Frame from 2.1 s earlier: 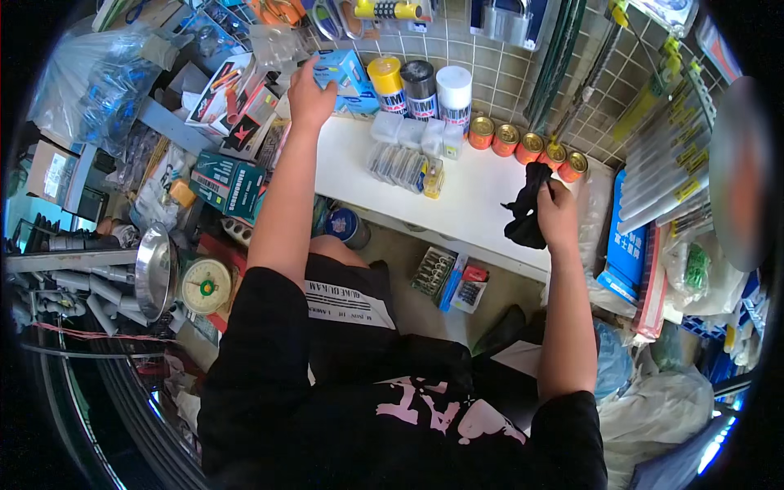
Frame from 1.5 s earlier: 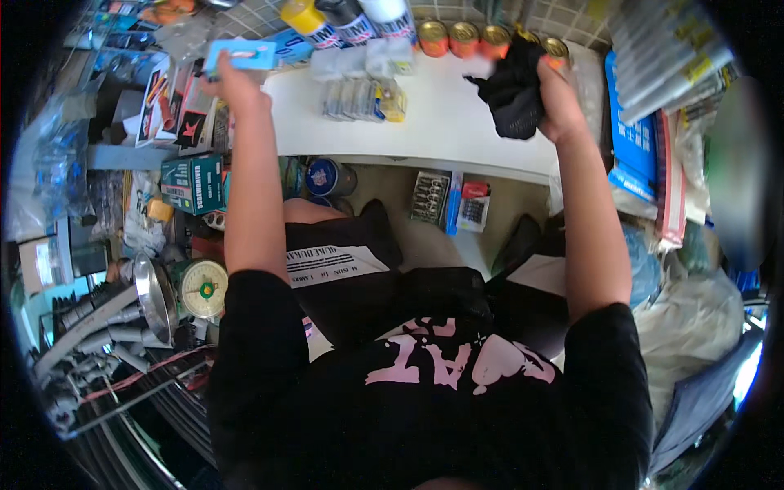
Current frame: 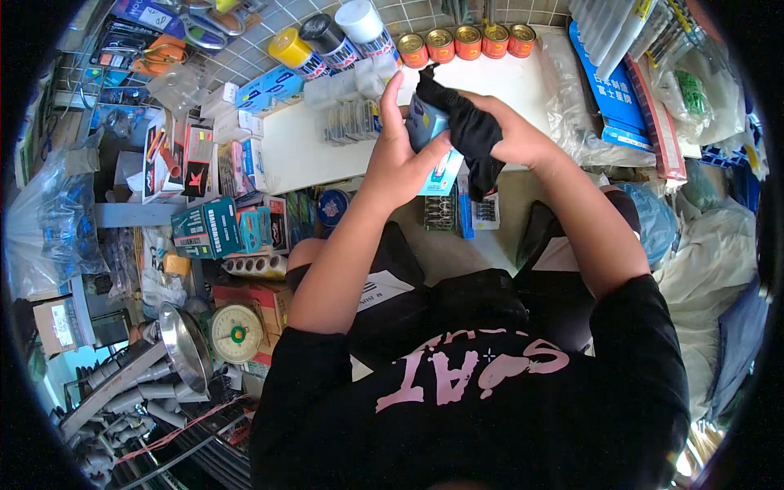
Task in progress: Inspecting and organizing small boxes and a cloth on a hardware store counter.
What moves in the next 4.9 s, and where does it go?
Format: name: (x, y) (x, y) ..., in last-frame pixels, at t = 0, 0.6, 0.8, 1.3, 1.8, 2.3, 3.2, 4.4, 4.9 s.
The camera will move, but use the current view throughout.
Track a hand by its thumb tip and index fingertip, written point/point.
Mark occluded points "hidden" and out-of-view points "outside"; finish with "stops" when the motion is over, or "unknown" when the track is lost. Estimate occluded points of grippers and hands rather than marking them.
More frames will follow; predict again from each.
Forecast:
black cloth: (470, 127) (469, 125) (461, 123) (462, 145) (472, 127) (467, 141) (459, 141) (439, 157) (472, 143)
light blue correction pen box: (434, 147) (430, 156) (427, 136) (422, 131) (446, 157) (439, 151) (425, 144) (402, 147) (420, 149)
left hand: (448, 138)/(398, 79) (448, 150)/(392, 85) (448, 165)/(392, 80) (453, 165)/(391, 74) (459, 187)/(442, 103) (456, 184)/(416, 90) (447, 180)/(403, 82) (395, 112)/(389, 104) (421, 134)/(401, 93)
right hand: (460, 144)/(442, 108) (458, 132)/(447, 125) (447, 124)/(429, 95) (442, 153)/(429, 94) (449, 119)/(435, 104) (440, 136)/(427, 106) (438, 137)/(423, 109) (421, 187)/(445, 77) (440, 147)/(438, 107)

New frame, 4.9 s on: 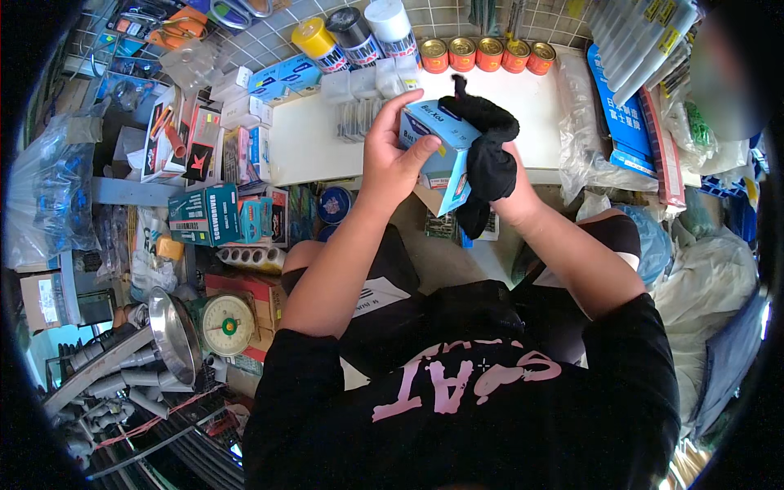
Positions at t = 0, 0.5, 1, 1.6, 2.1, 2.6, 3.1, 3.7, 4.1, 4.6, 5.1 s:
black cloth: (489, 153) (511, 135) (482, 169) (482, 168) (487, 156) (486, 169) (521, 130) (511, 132) (472, 196) (511, 122) (475, 103)
light blue correction pen box: (439, 154) (473, 176) (438, 149) (432, 158) (434, 138) (434, 141) (467, 151) (478, 169) (455, 134) (467, 170) (447, 162)
left hand: (442, 139)/(423, 96) (483, 209)/(471, 116) (441, 131)/(420, 94) (427, 139)/(432, 95) (432, 132)/(409, 88) (418, 138)/(409, 95) (459, 146)/(436, 95) (493, 210)/(456, 125) (475, 169)/(429, 90) (471, 187)/(458, 127) (405, 137)/(451, 126)
right hand: (458, 154)/(458, 114) (485, 130)/(483, 96) (460, 141)/(473, 90) (456, 152)/(456, 127) (466, 131)/(468, 91) (481, 128)/(450, 119) (525, 95)/(478, 91) (501, 108)/(478, 95) (479, 121)/(444, 118) (493, 111)/(499, 71) (474, 107)/(474, 75)

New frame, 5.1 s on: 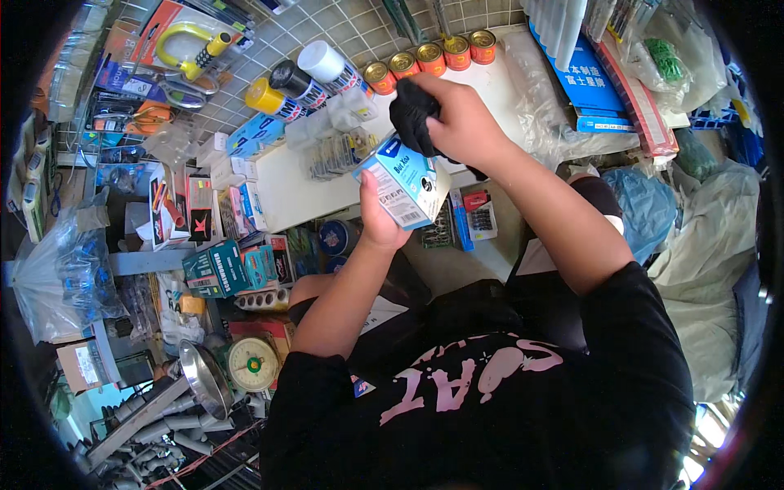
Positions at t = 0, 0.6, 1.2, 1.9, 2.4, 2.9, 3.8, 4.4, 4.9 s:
black cloth: (414, 118) (417, 147) (406, 149) (404, 176) (391, 181) (416, 193) (434, 153) (418, 182) (456, 228)
light blue correction pen box: (403, 181) (379, 173) (398, 193) (421, 224) (352, 163) (397, 214) (439, 217) (378, 166) (380, 219)
left hand: (355, 170)/(401, 146) (330, 164)/(386, 129) (376, 170)/(414, 144) (397, 171)/(417, 142) (331, 172)/(382, 136) (389, 185)/(419, 162) (433, 216)/(430, 160) (353, 171)/(317, 150) (356, 247)/(355, 208)
right hand: (414, 123)/(407, 91) (408, 173)/(395, 107) (404, 173)/(383, 130) (411, 158)/(399, 111) (401, 199)/(381, 152) (414, 184)/(395, 141) (444, 115)/(429, 114) (405, 211)/(388, 148) (441, 238)/(419, 205)

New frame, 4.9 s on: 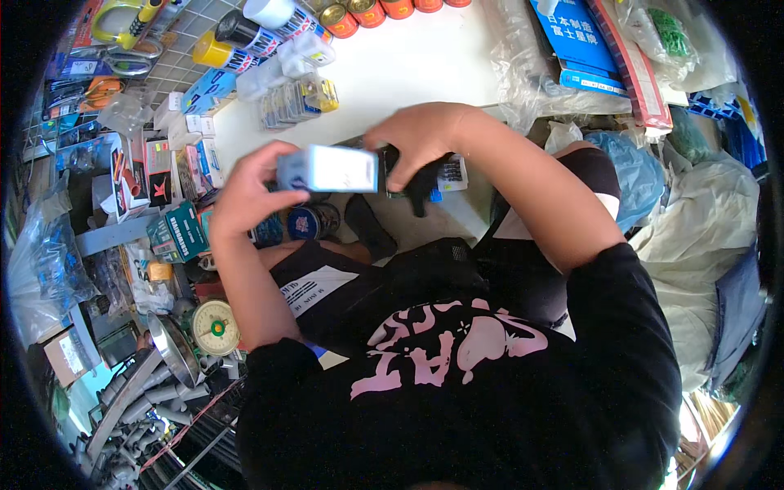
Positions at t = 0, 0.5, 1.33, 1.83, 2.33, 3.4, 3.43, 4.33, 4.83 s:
black cloth: (416, 179) (453, 141) (440, 143) (419, 137) (405, 120) (351, 241) (351, 242) (382, 190) (399, 161)
light blue correction pen box: (328, 170) (348, 173) (365, 161) stops
left hand: (305, 201)/(303, 159) (345, 188)/(339, 170) (369, 169)/(343, 152) (356, 159)/(340, 148) (261, 155)/(262, 146) (270, 261)/(259, 246) (271, 263)/(261, 251) (227, 242)/(232, 215) (225, 87)/(213, 64)
right hand: (398, 190)/(377, 153) (422, 140)/(426, 113) (416, 135)/(415, 111) (408, 139)/(391, 104) (413, 136)/(382, 96) (339, 248)/(313, 222) (338, 247)/(317, 222) (386, 276)/(384, 262) (389, 166)/(387, 152)

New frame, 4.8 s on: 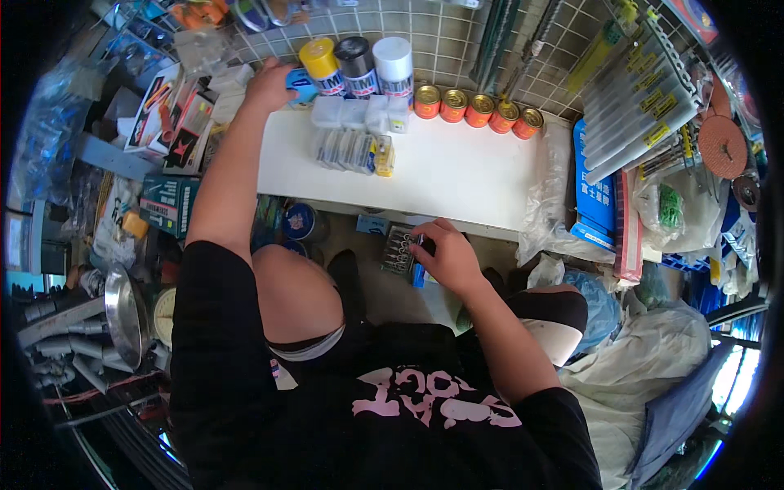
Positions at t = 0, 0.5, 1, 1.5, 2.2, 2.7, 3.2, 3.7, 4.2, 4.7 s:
black cloth: (425, 249) (425, 241) (431, 249) (450, 263) (465, 181) (446, 191) (464, 191) (478, 180) (498, 175) (430, 191)
light blue correction pen box: (300, 85) (298, 89) (283, 107) (315, 141) (417, 191) (401, 187) (439, 161) (442, 159) (450, 191) (416, 144)
left hand: (295, 95)/(297, 66) (291, 102)/(291, 76) (273, 121)/(274, 94) (284, 143)/(254, 62) (413, 167)/(405, 125) (394, 166)/(393, 126) (434, 188)/(417, 137) (438, 197)/(438, 147) (454, 230)/(453, 163) (415, 157)/(411, 144)
right hand: (416, 250)/(417, 236) (412, 239)/(416, 227) (414, 236)/(420, 225) (503, 221)/(483, 216) (464, 168)/(444, 164) (442, 182)/(423, 174) (447, 190)/(458, 162) (449, 200)/(469, 160) (492, 178)/(485, 161) (428, 219)/(431, 166)

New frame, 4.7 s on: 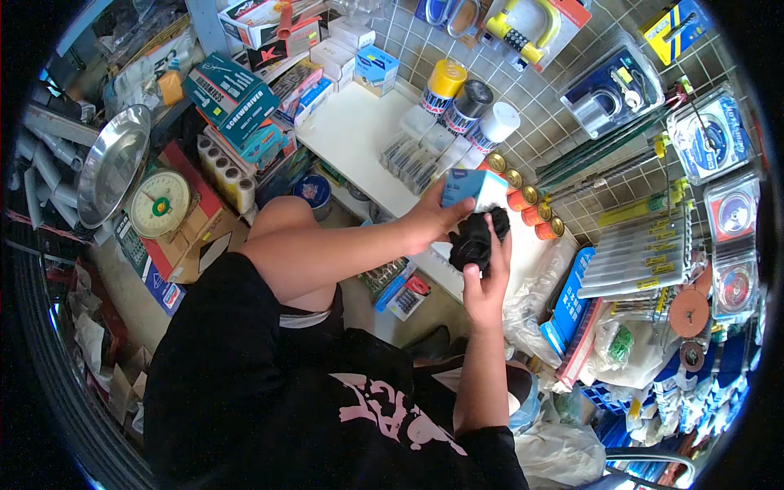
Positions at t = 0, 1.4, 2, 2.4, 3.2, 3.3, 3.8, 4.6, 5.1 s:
black cloth: (478, 239) (500, 257) (492, 257) (491, 260) (481, 260) (467, 259) (473, 263) (496, 278) (498, 264)
light blue correction pen box: (473, 195) (466, 226) (464, 227) (465, 227) (483, 219) (474, 210) (478, 222) (472, 268) (476, 253)
left hand: (474, 205)/(467, 192) (470, 234)/(474, 215) (470, 237)/(476, 216) (470, 240)/(479, 214) (482, 230)/(484, 208) (479, 218)/(480, 199) (479, 240)/(479, 208) (472, 264)/(489, 231) (475, 270)/(488, 205)
right hand: (463, 259)/(490, 220) (504, 255)/(529, 241) (491, 259)/(523, 246) (499, 256)/(526, 250) (492, 260)/(513, 256) (476, 260)/(499, 253) (484, 262)/(512, 250) (503, 268)/(543, 254) (501, 253)/(542, 234)

